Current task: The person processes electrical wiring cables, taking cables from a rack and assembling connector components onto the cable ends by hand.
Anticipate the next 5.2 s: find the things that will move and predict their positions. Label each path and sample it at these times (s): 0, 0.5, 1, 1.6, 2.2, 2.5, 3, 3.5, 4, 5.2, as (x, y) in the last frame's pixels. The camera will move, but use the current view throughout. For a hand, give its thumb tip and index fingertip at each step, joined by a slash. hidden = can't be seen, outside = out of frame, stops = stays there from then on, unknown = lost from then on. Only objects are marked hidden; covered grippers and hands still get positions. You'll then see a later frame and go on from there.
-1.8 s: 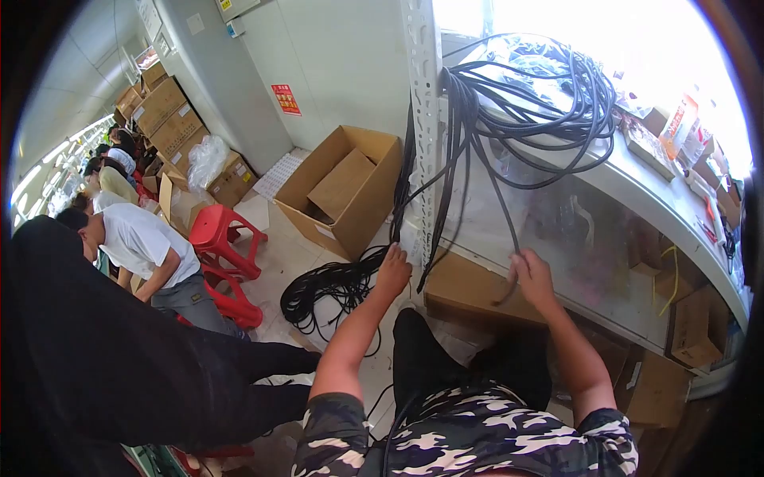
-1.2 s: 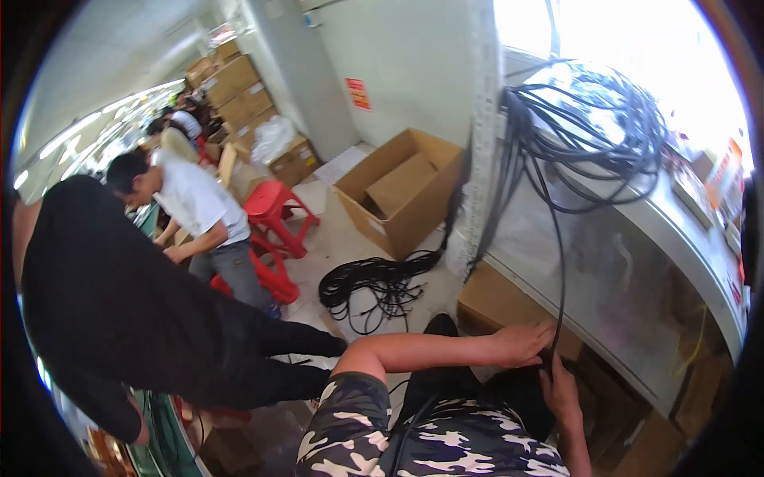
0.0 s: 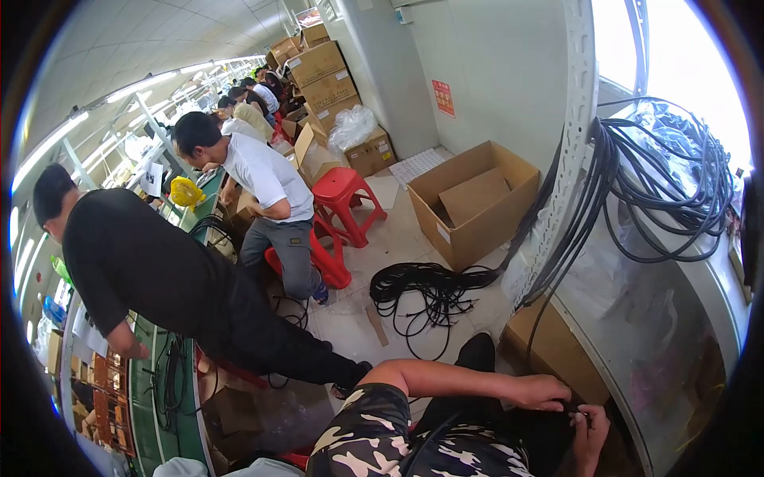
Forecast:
black braided cable: (534, 328) (539, 324) (509, 310) (500, 289) (563, 280) (551, 283) (536, 294) (536, 289) (561, 276) (599, 281)
left hand: (558, 411)/(563, 402) (546, 419)/(557, 412) (523, 352)/(530, 341) (508, 323)/(515, 312) (514, 316)/(519, 317) (515, 330)/(519, 326) (506, 348)/(511, 343) (502, 350)/(510, 343) (525, 333)/(533, 326) (603, 340)/(605, 346)
right hand: (578, 416)/(582, 412) (562, 426)/(565, 419) (537, 351)/(539, 337) (524, 322)/(528, 316) (628, 264)/(632, 240) (696, 158)/(694, 155) (682, 178)/(686, 179) (691, 175)/(689, 171) (658, 220)/(657, 208) (628, 320)/(623, 319)

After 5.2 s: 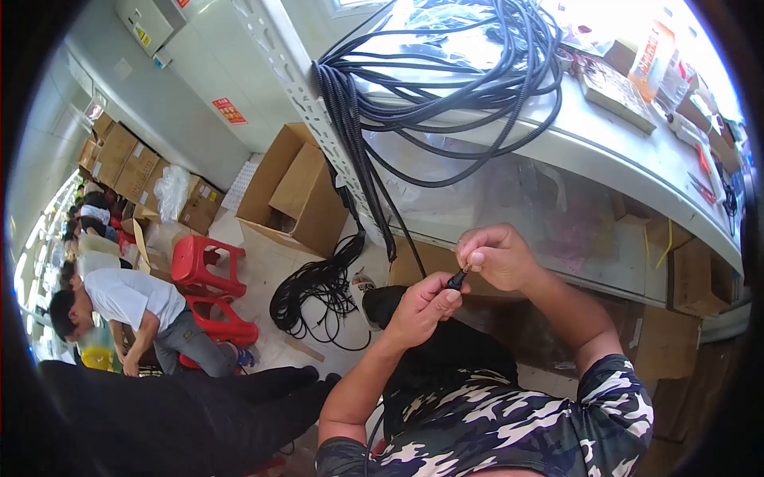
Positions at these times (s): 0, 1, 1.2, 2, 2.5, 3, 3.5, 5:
black braided cable: (407, 236) (380, 274) (378, 273) (395, 235) (384, 245) (387, 248) (380, 263) (364, 284)
small connector ring: (467, 266) (435, 294) (449, 292) (457, 271) hidden hidden hidden hidden
left hand: (454, 291)/(465, 289) (437, 312)/(434, 294) (443, 304)/(440, 288) (456, 285)/(455, 268) (410, 302)/(415, 295) (419, 303)/(423, 293) (437, 313)/(440, 299) (424, 317)/(419, 303)
right hand: (470, 258)/(464, 259) (429, 302)/(409, 291) (436, 303)/(421, 277) (439, 298)/(432, 248) (486, 23)/(478, 21) (491, 33)/(495, 32) (511, 31)/(515, 36) (433, 318)/(434, 307)

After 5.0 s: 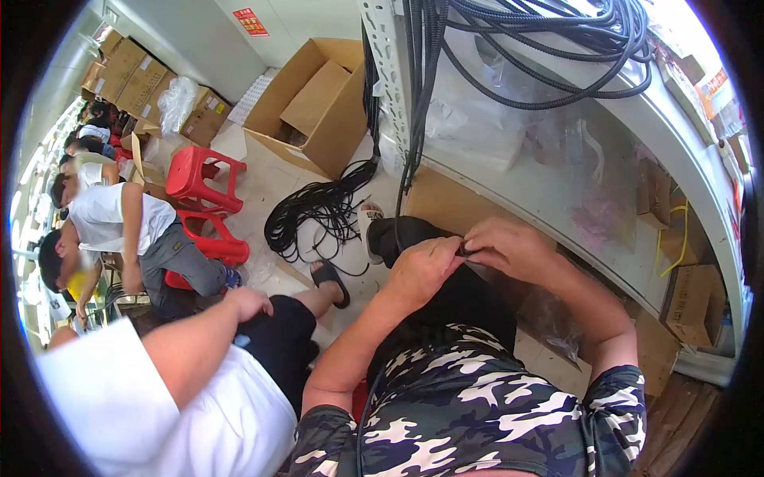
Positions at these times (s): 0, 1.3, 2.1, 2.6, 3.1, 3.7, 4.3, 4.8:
black braided cable: (399, 209) (419, 213) (407, 196) (419, 187) (418, 200) (406, 359) (419, 113) hidden
black braided cable: hidden hidden hidden hidden hidden hidden (446, 137) (472, 150)
black connector shell: (468, 248) (489, 266) (473, 304) (473, 306) (469, 295) (254, 433) hidden hidden
left hand: (461, 260)/(458, 243) (479, 276)/(474, 267) (463, 311)/(462, 303) (467, 313)/(464, 304) (461, 307)/(456, 296) (312, 465)/(320, 408) (412, 174)/(388, 144) (395, 147)/(377, 123)
right hand: (475, 263)/(480, 250) (497, 275)/(505, 257) (470, 307)/(482, 317) (471, 309)/(478, 317) (465, 306)/(471, 304) (418, 333)/(403, 320) (539, 141)/(536, 109) (493, 255)/(493, 253)

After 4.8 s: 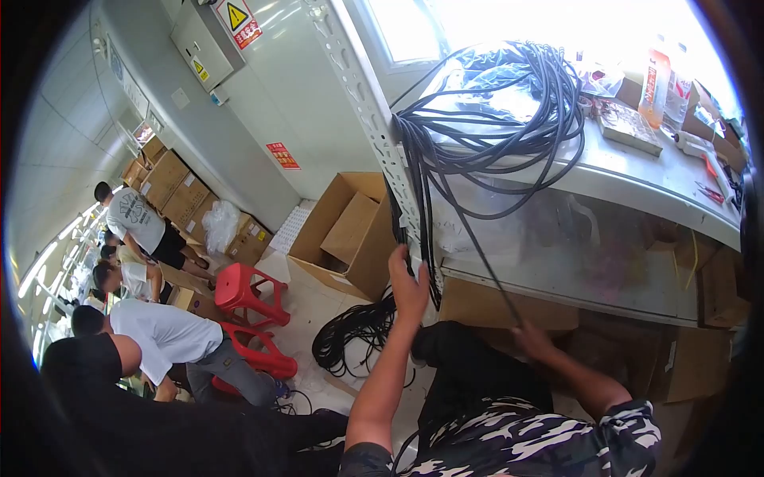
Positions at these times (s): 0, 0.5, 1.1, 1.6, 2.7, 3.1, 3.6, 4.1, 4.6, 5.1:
black braided cable: (481, 253) (446, 301) (384, 255) hidden hidden hidden hidden hidden hidden hidden
black braided cable: hidden hidden (428, 218) (498, 252) (439, 287) (428, 287) (425, 282) (422, 281) (423, 272) (430, 301)
left hand: (420, 262)/(405, 248) (518, 353)/(528, 333) (404, 318)/(402, 319) (483, 328)/(487, 312) (487, 334)/(501, 323) (478, 344)/(484, 337) (478, 360)/(482, 351) (485, 347)/(486, 342) (482, 326)/(482, 319) (489, 345)/(495, 341)
right hand: (516, 331)/(516, 330) (552, 349)/(550, 336) (427, 245)/(430, 234) (554, 318)/(553, 303) (527, 129)/(527, 132) (527, 115)/(530, 111) (541, 90)/(539, 90) (526, 104)/(525, 103) (515, 230)/(510, 224) (503, 322)/(501, 319)

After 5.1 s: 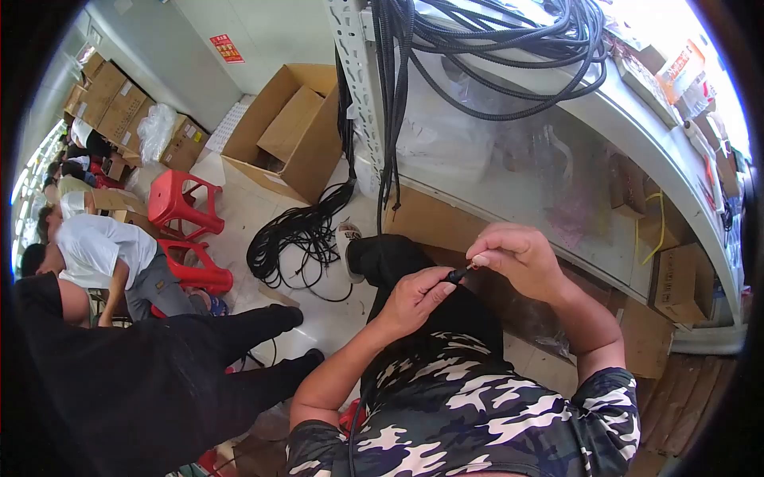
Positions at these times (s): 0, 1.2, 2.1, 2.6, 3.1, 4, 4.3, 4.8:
black braided cable: (380, 217) (382, 249) (394, 243) (404, 232) (397, 201) (370, 197) (372, 192) (377, 190)
small connector ring: (472, 266) (459, 283) (460, 280) (459, 286) hidden hidden hidden hidden
left hand: (451, 284)/(458, 277) (455, 296)/(466, 274) (454, 294)/(461, 281) (448, 295)/(461, 304) (432, 285)/(444, 284) (403, 296)/(406, 291) (409, 287)/(411, 283) (420, 286)/(424, 284)
right hand: (478, 261)/(475, 255) (461, 298)/(446, 280) (457, 295)/(433, 294) (465, 301)/(429, 304) (597, 201)/(587, 163) (632, 20)/(631, 17) outside outside

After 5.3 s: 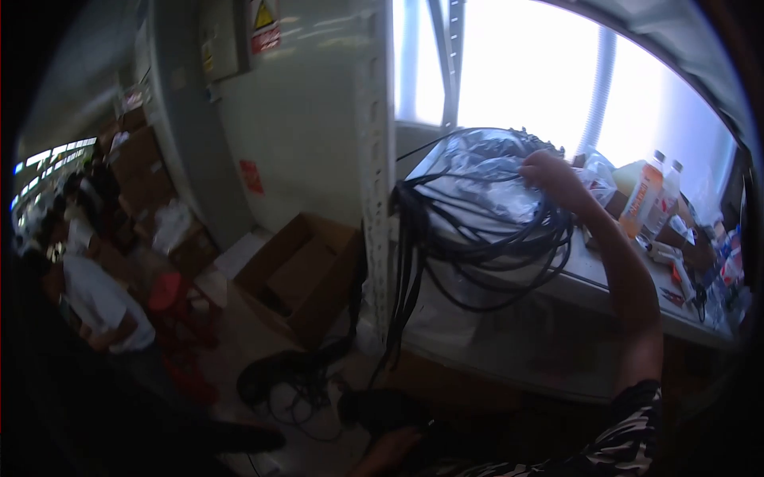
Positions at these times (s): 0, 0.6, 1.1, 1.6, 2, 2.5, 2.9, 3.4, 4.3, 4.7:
black braided cable: (377, 370) (356, 399) (346, 392) (359, 394) (357, 384) (352, 395) (354, 395) (378, 366) (376, 373) (363, 385)
black connector shell: hidden (421, 425) (423, 428) (429, 428) (433, 424) (438, 427) (444, 432) (439, 443) (430, 452) (425, 448)
left hand: (417, 437)/(417, 430) (403, 439)/(402, 432) (413, 438)/(409, 429) (418, 439)/(416, 428) (429, 439)/(424, 431) (434, 442)/(426, 435) (437, 448)/(437, 446) (435, 453)/(427, 452) (426, 457)/(419, 454) (419, 455)/(411, 452)
right hand: (527, 173)/(524, 171) (431, 428)/(426, 415) (430, 432)/(427, 423) (436, 437)/(429, 420) (442, 434)/(432, 413) (441, 434)/(440, 424) (437, 427)/(451, 432) (437, 444)/(448, 443) (430, 451)/(435, 457) (427, 446)/(432, 459)

